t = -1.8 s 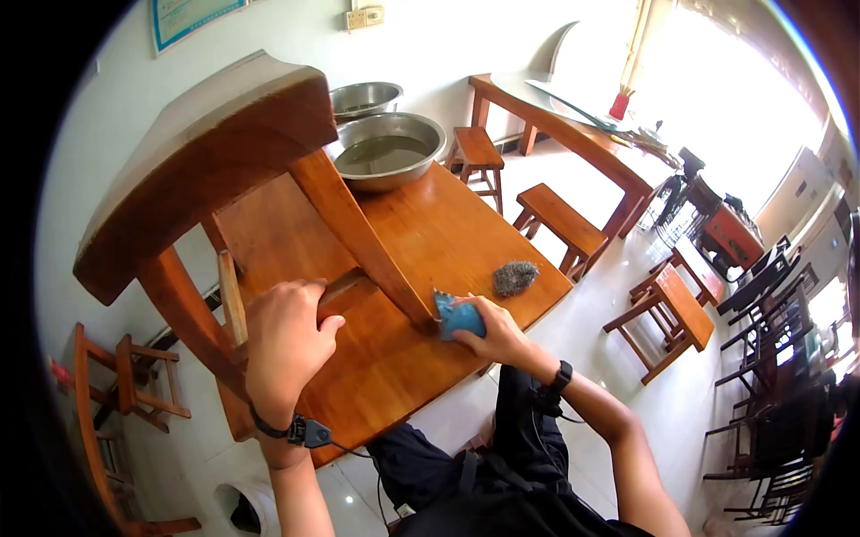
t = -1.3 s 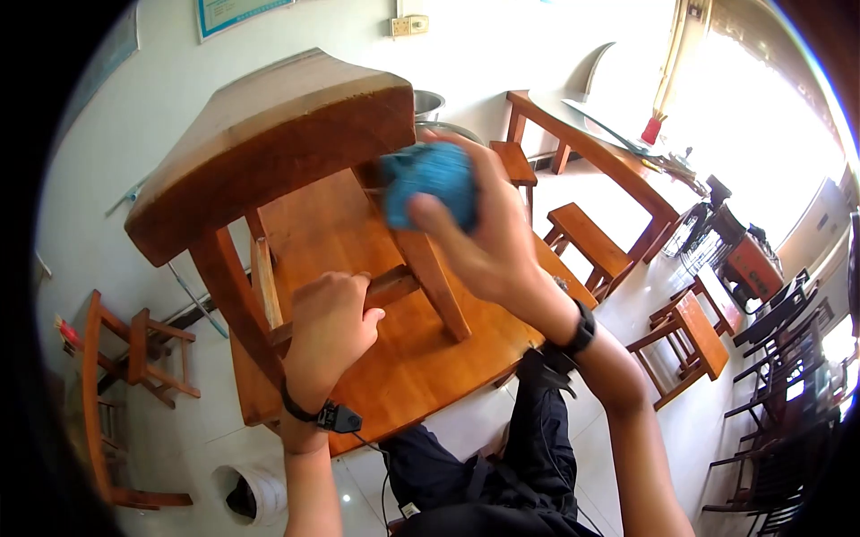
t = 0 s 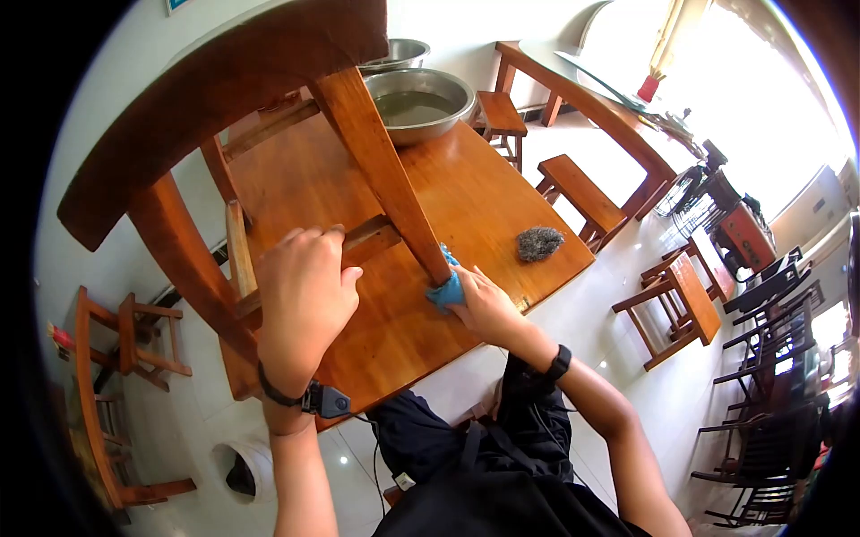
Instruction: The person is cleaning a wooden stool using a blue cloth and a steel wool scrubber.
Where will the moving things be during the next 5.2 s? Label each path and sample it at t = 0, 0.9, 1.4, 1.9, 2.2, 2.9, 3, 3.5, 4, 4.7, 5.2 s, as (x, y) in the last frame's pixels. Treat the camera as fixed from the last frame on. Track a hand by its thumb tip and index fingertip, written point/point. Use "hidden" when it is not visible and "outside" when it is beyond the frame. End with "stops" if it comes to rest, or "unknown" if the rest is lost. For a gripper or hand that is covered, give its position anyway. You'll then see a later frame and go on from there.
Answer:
wooden stool: (249, 154) (252, 160) (250, 148) (301, 157) (298, 165) (276, 160) (274, 161) (267, 159) (269, 161) (256, 155) (259, 170)
blue cloth: (446, 285) (466, 235) stops
steel wool scrubber: (539, 243) (539, 243) (540, 253) (465, 277) (465, 291) (485, 295) (485, 295) (481, 286) (513, 276) (469, 266) (418, 238)
left hand: (349, 269)/(335, 232) (351, 268)/(337, 240) (347, 265)/(338, 231) (351, 270)/(345, 228) (348, 269)/(343, 229) (347, 266)/(337, 227) (346, 266)/(336, 227) (347, 265)/(336, 225) (345, 265)/(335, 227) (347, 267)/(334, 234) (346, 264)/(333, 251)
right hand: (452, 304)/(450, 265) (517, 197)/(514, 182) (538, 260)/(537, 243) (469, 280)/(466, 260) (483, 274)/(465, 270) (510, 269)/(511, 259) (522, 269)/(521, 259) (510, 305)/(493, 292) (526, 286)/(512, 264) (481, 271)/(478, 246) (422, 246)/(431, 223)

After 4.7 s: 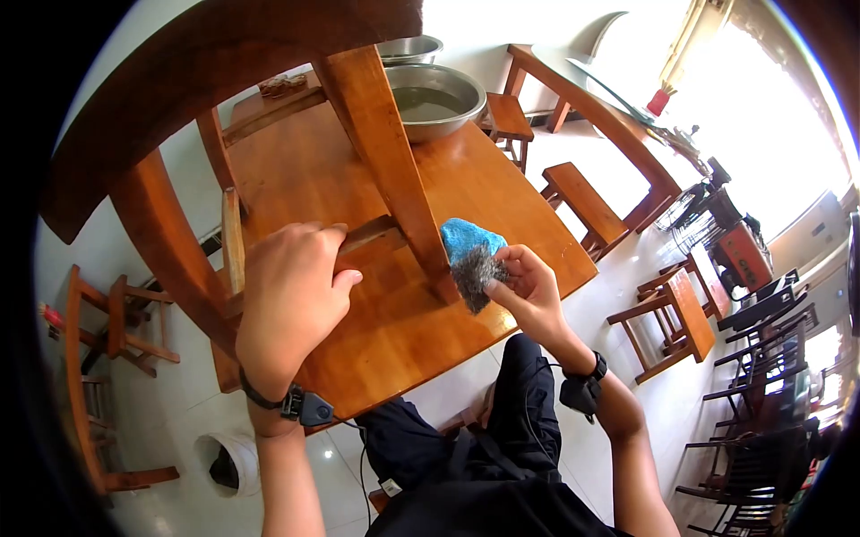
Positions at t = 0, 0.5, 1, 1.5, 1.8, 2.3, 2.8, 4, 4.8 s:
wooden stool: (255, 141) (258, 158) (264, 162) (262, 153) (251, 151) (255, 138) (281, 152) (290, 193) (278, 185)
steel wool scrubber: (477, 275) (427, 244) (435, 248) (443, 281) (441, 263) (448, 276) (435, 266) (436, 285) (427, 258)
left hand: (348, 271)/(336, 234) (347, 267)/(333, 252) (348, 270)/(336, 227) (351, 272)/(340, 231) (352, 273)/(341, 228) (349, 268)/(341, 224) (350, 268)/(341, 225) (343, 265)/(333, 244) (345, 262)/(339, 257)
right hand: (488, 281)/(487, 254) (430, 253)/(442, 229) (436, 247)/(453, 240) (447, 264)/(462, 269) (442, 263)/(460, 265) (444, 263)/(465, 273) (428, 263)/(447, 265) (430, 273)/(445, 272) (430, 250)/(448, 257)

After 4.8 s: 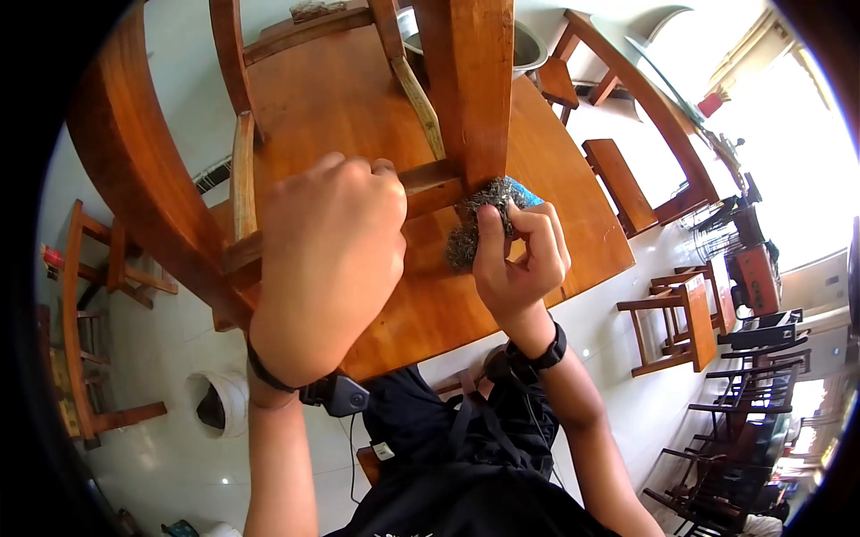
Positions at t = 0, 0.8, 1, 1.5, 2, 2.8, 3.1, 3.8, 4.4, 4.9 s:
wooden stool: (302, 101) (299, 97) (307, 85) (313, 82) (317, 72) (321, 75) (303, 87) (302, 99) (301, 123) (298, 133)
steel wool scrubber: (481, 217) (497, 236) (501, 237) (504, 234) (509, 229) (508, 220) (501, 216) (507, 257) (501, 257) (496, 248)
left hand: (381, 210)/(373, 202) (371, 226)/(366, 220) (368, 223)/(365, 217) (371, 219)/(369, 215) (372, 218)/(374, 221) (379, 232)/(380, 224) (370, 233)/(375, 221) (370, 219)/(372, 214) (377, 214)/(367, 205) (376, 216)/(367, 215)
right hand: (485, 207)/(505, 221) (499, 232)/(508, 228) (494, 235)/(511, 211) (497, 240)/(506, 206) (500, 227)/(508, 202) (496, 216)/(499, 210) (499, 218)/(502, 211) (493, 254)/(501, 242) (489, 251)/(497, 241) (481, 251)/(500, 245)

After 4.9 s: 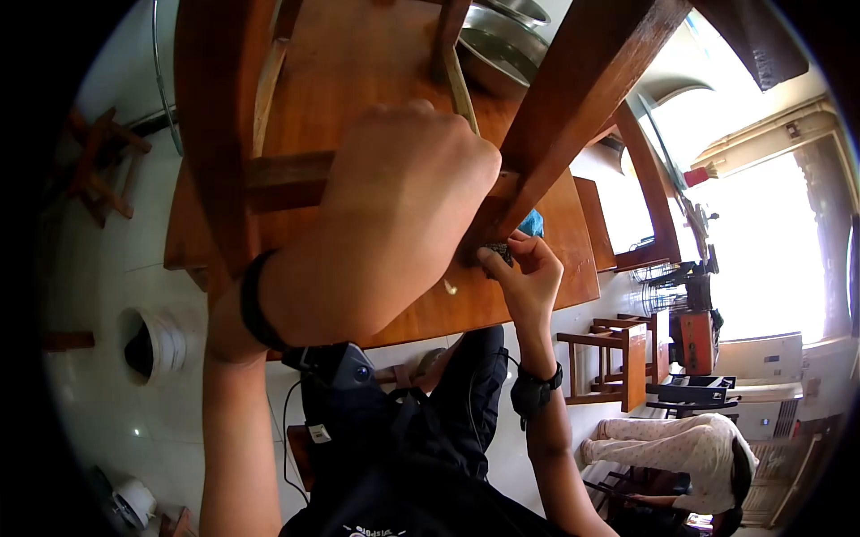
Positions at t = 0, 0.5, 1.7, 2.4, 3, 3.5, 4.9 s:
steel wool scrubber: (496, 252) (496, 259) (496, 270) stops
left hand: (433, 186)/(428, 181) (432, 187)/(427, 180) (444, 186)/(433, 175) (450, 180)/(440, 166) (450, 180)/(441, 161) (444, 185)/(436, 167) (447, 185)/(445, 159)

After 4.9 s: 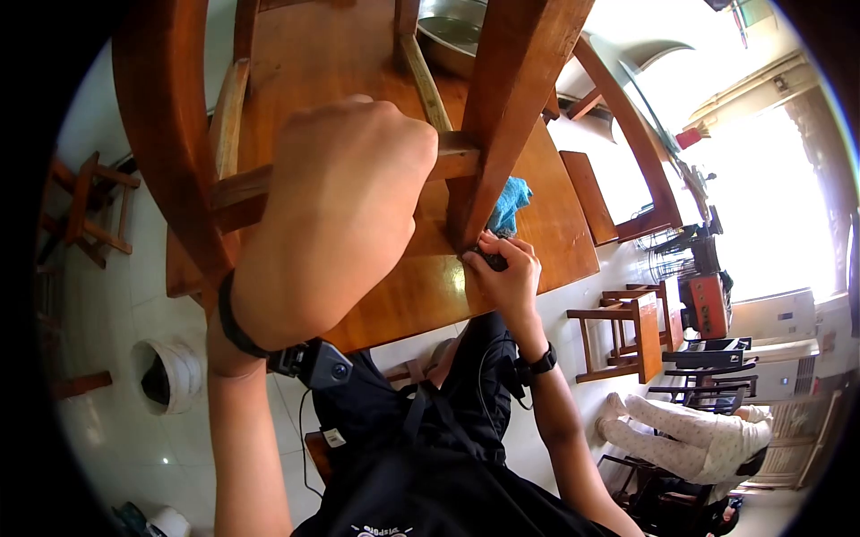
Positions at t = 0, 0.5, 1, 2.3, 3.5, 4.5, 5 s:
wooden stool: (329, 74) (339, 70) (334, 76) (338, 72) (345, 78) (349, 59) (350, 50)
blue cloth: (508, 204) (508, 204) (508, 204) (508, 204) (508, 204) (497, 203) (498, 187)
steel wool scrubber: (489, 255) (499, 247) (490, 249) (486, 243) (489, 247) (543, 216) (543, 216)
right hand: (470, 251)/(483, 239) (481, 239)/(490, 233) (472, 241)/(489, 236) (474, 236)/(479, 229) (473, 234)/(482, 228) (488, 190)/(490, 168) (497, 183)/(524, 133)

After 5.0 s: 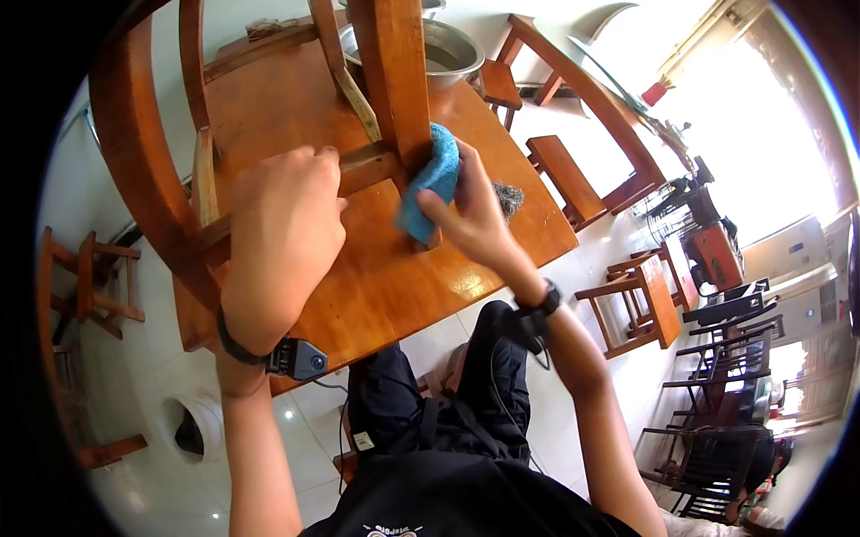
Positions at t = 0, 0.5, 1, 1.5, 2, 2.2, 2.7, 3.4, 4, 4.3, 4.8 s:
wooden stool: (275, 107) (260, 98) (292, 70) (356, 65) (355, 80) (332, 91) (266, 130) (274, 94) (216, 111) (212, 133) (256, 93)
blue cloth: (430, 185) (437, 225) (471, 242) (554, 205) (538, 205) (538, 204) (541, 207) (551, 213) (420, 61) (416, 65) (451, 103)
left hand: (333, 197)/(324, 167) (337, 194)/(320, 183) (342, 226)/(342, 158) unknown
right hand: (428, 183)/(445, 131) (433, 231)/(439, 201) (487, 247)/(478, 227) (563, 223)/(565, 192) (547, 223)/(546, 203) (548, 221)/(548, 203) (550, 221)/(551, 204) (564, 210)/(563, 202) (392, 29)/outside (386, 33)/(386, 32) (420, 59)/(425, 47)

